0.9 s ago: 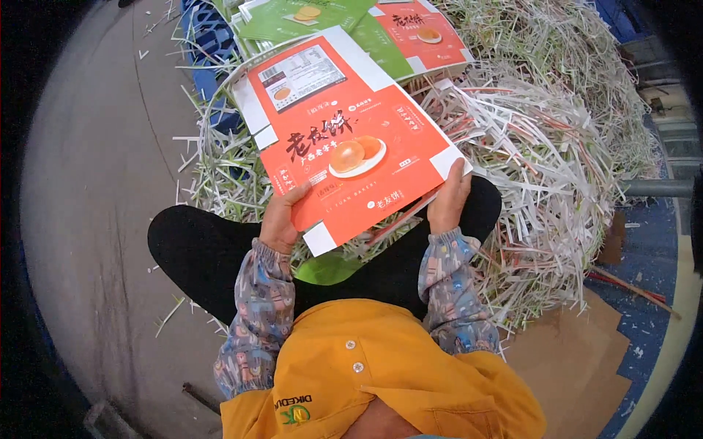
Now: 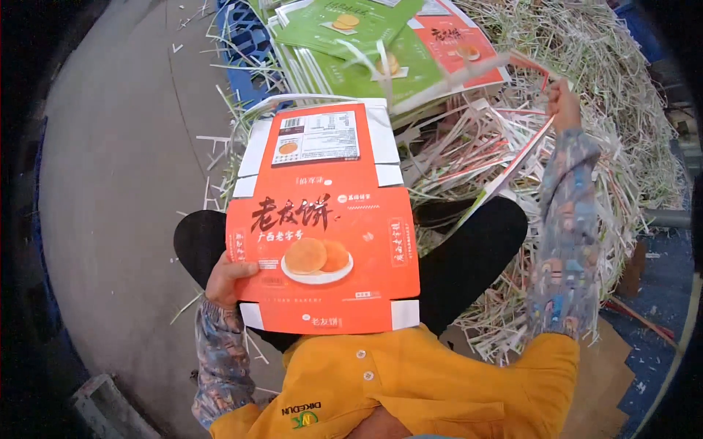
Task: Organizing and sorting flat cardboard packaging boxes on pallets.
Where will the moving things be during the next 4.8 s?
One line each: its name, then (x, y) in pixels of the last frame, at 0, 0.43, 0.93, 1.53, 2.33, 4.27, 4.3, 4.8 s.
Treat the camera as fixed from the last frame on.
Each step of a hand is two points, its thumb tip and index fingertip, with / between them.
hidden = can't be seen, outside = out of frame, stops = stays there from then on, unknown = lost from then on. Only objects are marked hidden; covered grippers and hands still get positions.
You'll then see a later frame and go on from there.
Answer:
red flat cardboard box blanks: (319, 214) (254, 169) (195, 229) (205, 244) (204, 263) (232, 86) (239, 83) (353, 119)
bunch of white and red paper trim strips: (538, 93) (559, 135) (435, 115) (321, 197) (310, 221) (523, 145) (517, 141) hidden
left hand: (258, 267)/(258, 234) (169, 235)/(178, 200) (140, 282)/(144, 243) (146, 335)/(143, 300) (163, 335)/(161, 308) (167, 130)/(170, 114) (175, 119)/(178, 105) (303, 142)/(306, 126)
right hand: (561, 78)/(554, 87) (610, 94)/(610, 97) (445, 81)/(437, 82) (335, 142)/(303, 150) (287, 163)/(275, 169) (568, 172)/(564, 172) (547, 156)/(539, 156) (434, 132)/(420, 128)

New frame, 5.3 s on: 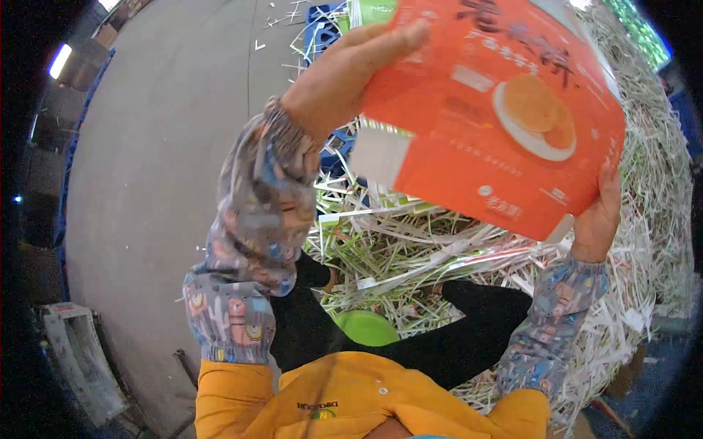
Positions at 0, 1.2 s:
red flat cardboard box blanks: (511, 82) (497, 156)
left hand: (424, 47)/(440, 47) (414, 63)/(414, 61)
right hand: (610, 165)/(599, 142) (527, 203)/(520, 199)

